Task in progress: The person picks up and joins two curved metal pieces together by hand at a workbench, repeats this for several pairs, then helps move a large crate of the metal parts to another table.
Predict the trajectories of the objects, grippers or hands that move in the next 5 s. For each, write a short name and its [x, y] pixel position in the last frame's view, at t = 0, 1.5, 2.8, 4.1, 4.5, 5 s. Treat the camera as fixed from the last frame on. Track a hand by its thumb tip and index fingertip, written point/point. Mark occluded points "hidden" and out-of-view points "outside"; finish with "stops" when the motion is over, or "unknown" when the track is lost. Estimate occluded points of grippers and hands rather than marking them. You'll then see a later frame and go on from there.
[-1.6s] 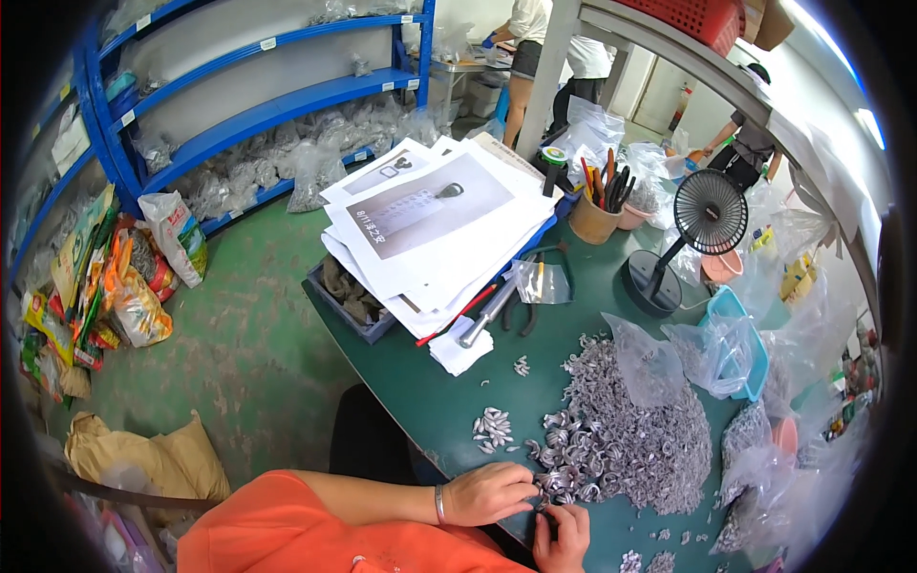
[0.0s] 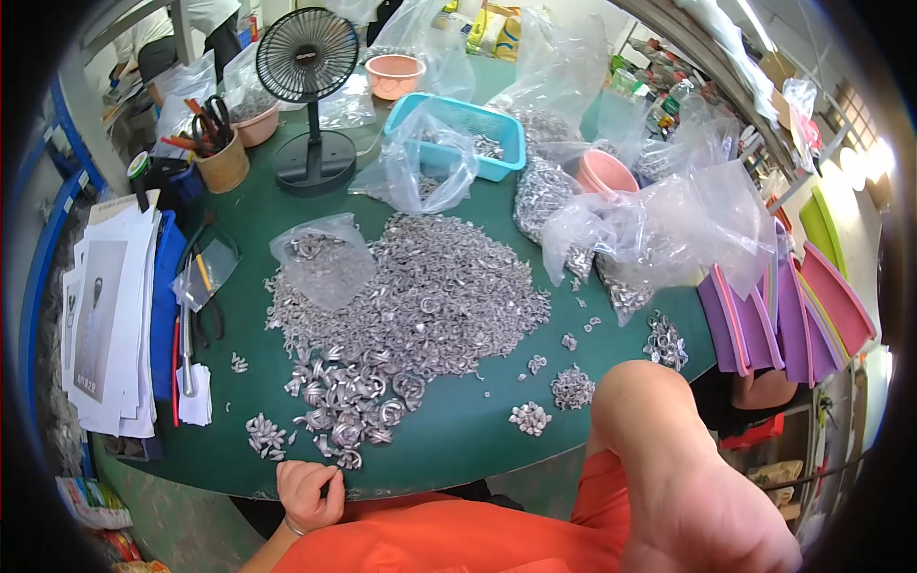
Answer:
left hand: [336, 475]/[333, 472] outside [44, 401]/[48, 404] [138, 97]/[139, 99] [181, 59]/[183, 58] [224, 28]/[224, 30]

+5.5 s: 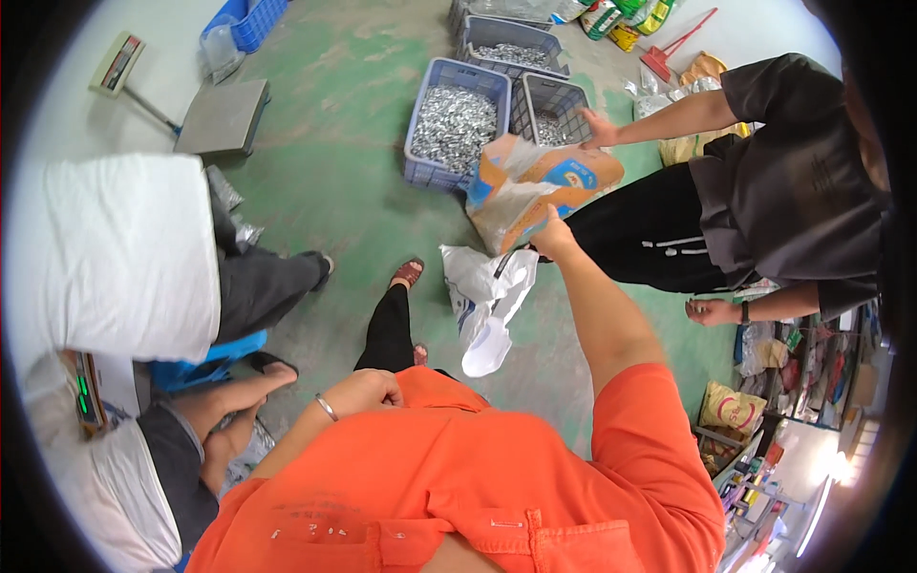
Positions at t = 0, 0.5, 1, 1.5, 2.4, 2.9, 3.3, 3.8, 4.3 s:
left hand: [395, 408]/[393, 405] [397, 310]/[400, 310] [381, 293]/[387, 293] [392, 291]/[397, 293] [453, 311]/[457, 312] [473, 409]/[474, 408] [488, 410]/[488, 408] [505, 392]/[504, 387] [512, 448]/[505, 448]
right hand: [537, 239]/[554, 204] [537, 235]/[538, 225] [524, 61]/[524, 47] [518, 81]/[517, 77] [522, 393]/[518, 393] [485, 496]/[484, 493] [427, 505]/[426, 500] [399, 486]/[396, 483] [336, 474]/[336, 471]

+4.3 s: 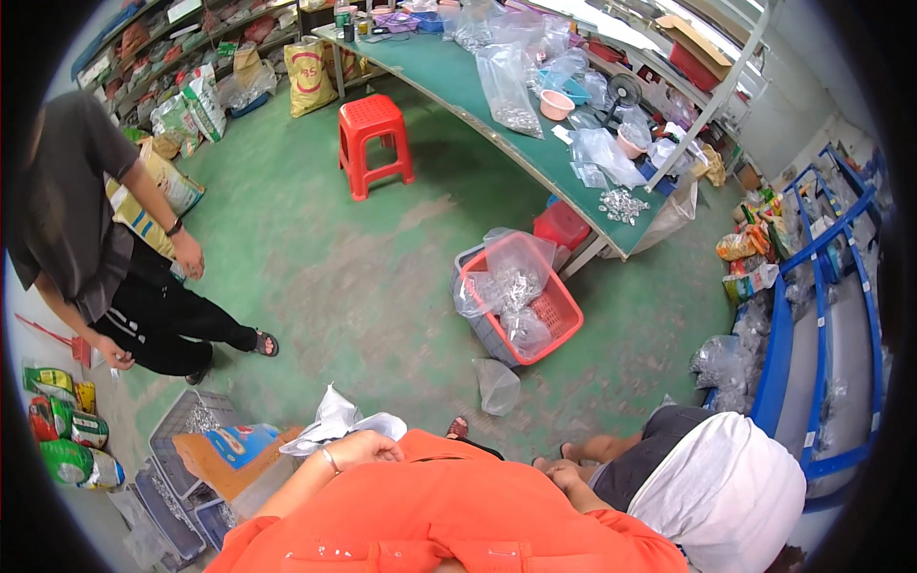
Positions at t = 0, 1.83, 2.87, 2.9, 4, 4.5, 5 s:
left hand: [395, 462]/[401, 460] [312, 419]/[315, 421] [186, 445]/[183, 466] [187, 444]/[185, 464] [290, 438]/[289, 438] [225, 424]/[229, 429] [295, 398]/[296, 399]
right hand: [548, 470]/[545, 473] [502, 287]/[505, 291] [369, 255]/[374, 258] [365, 253]/[370, 256] [302, 199]/[305, 201] [237, 216]/[238, 217] [186, 246]/[188, 246]

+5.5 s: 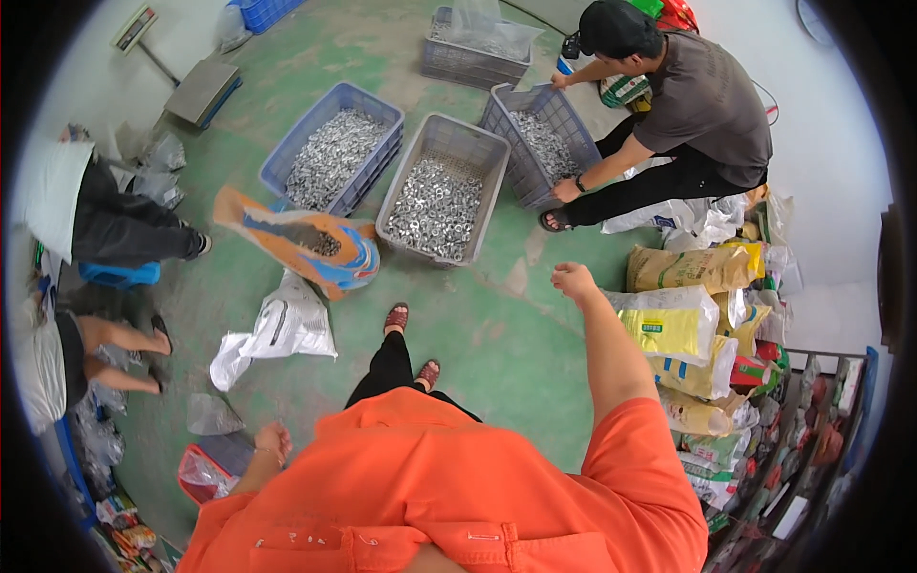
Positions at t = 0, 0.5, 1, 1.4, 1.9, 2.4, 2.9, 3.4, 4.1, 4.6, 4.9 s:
blue plastic crate of curved metal parts: [540, 143] [540, 143] [537, 144] [546, 147] [543, 164] [547, 217] [549, 307] [537, 348] [532, 355] [524, 354] [523, 362]
left hand: [280, 421]/[282, 421] [349, 347]/[348, 337] [425, 340]/[421, 335] [427, 347]/[423, 342] [470, 276]/[466, 272] [443, 279]/[444, 274] [418, 302]/[418, 299] [483, 353]/[472, 349] [463, 366]/[464, 372] [439, 339]/[435, 338] [438, 338]/[433, 334]
right hand: [555, 274]/[556, 270] [544, 198]/[552, 192] [543, 180]/[551, 174] [549, 189]/[553, 191] [534, 214]/[538, 217] [525, 279]/[529, 282] [492, 355]/[491, 355] [479, 383]/[482, 386] [544, 408]/[547, 406] [483, 419]/[484, 419] [470, 424]/[473, 422]

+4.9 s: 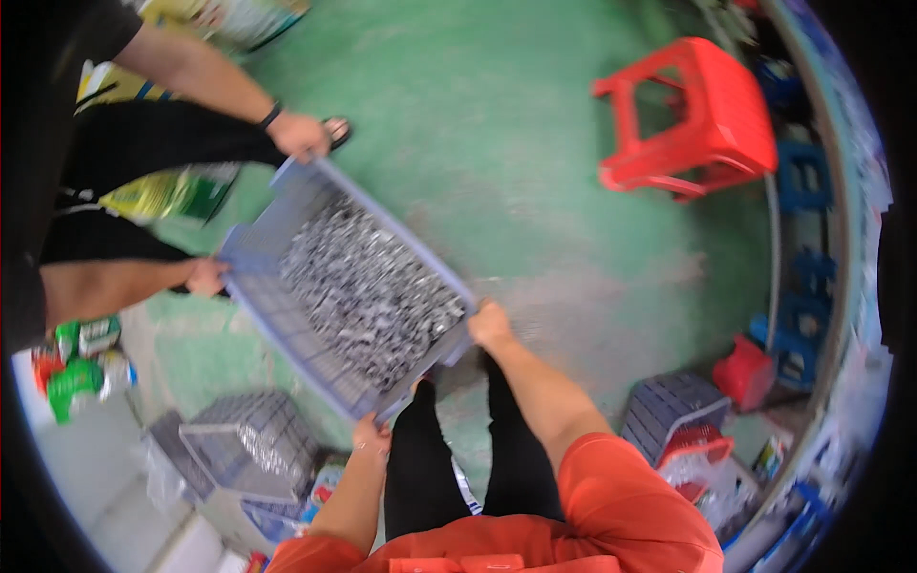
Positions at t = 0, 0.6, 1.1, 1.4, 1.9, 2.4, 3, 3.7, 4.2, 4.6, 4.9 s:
blue plastic crate of curved metal parts: [351, 286] [358, 292] [391, 317] [398, 336] [407, 323] [461, 248] [470, 281] [539, 199] [584, 230] [611, 210] [611, 210]
left hand: [372, 412]/[374, 415] [345, 450]/[350, 456] [360, 520]/[371, 537] [335, 513]/[345, 521] [314, 523]/[326, 516] [358, 370]/[395, 372] [342, 377]/[388, 376] [310, 514]/[324, 505] [366, 530]/[368, 499] [331, 568]/[315, 552] [302, 557]/outside
right hand: [480, 320]/[481, 312] [536, 397]/[549, 382] [602, 507]/[628, 474] [554, 555]/[586, 529] [566, 554]/[591, 538] outside outside unknown

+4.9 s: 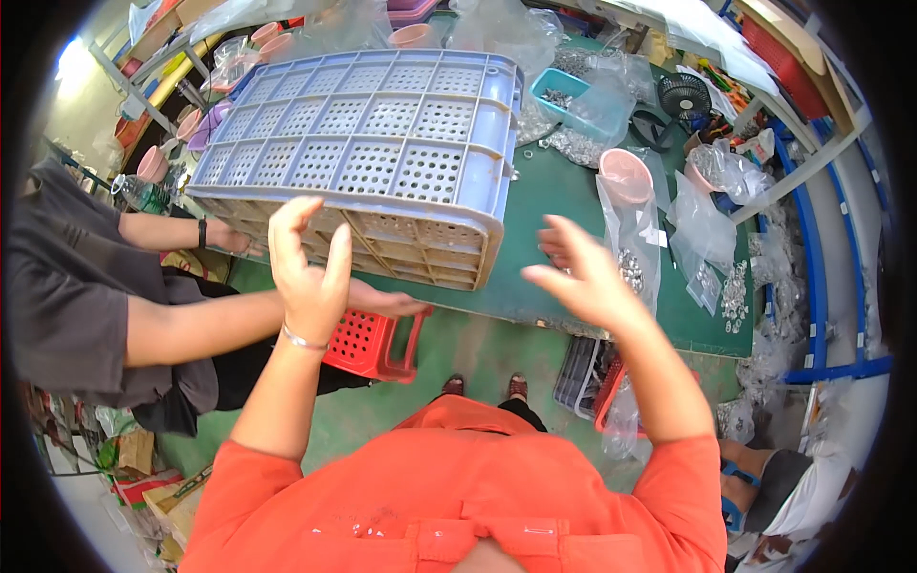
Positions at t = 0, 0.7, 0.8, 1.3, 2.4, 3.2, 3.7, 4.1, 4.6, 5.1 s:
clear plastic bag of small metal parts: [632, 258] [632, 258] [632, 258] [638, 257] [659, 230] [659, 230] [659, 230] [659, 230] [659, 230] hidden
left hand: [339, 232]/[314, 207] [560, 294]/[565, 271] [576, 319]/[576, 284] [606, 250]/[597, 248] [590, 238]/[566, 250] [683, 389]/[677, 385] [625, 408]/[621, 404] [645, 427]/[636, 428] [662, 435]/[652, 435] [739, 301]/[733, 307]
right hand: [537, 274]/[553, 224] [637, 292]/[637, 266] [684, 314]/[689, 293] [693, 458]/[697, 450] outside outside outside outside [728, 519]/[725, 519] [818, 385]/[816, 385]

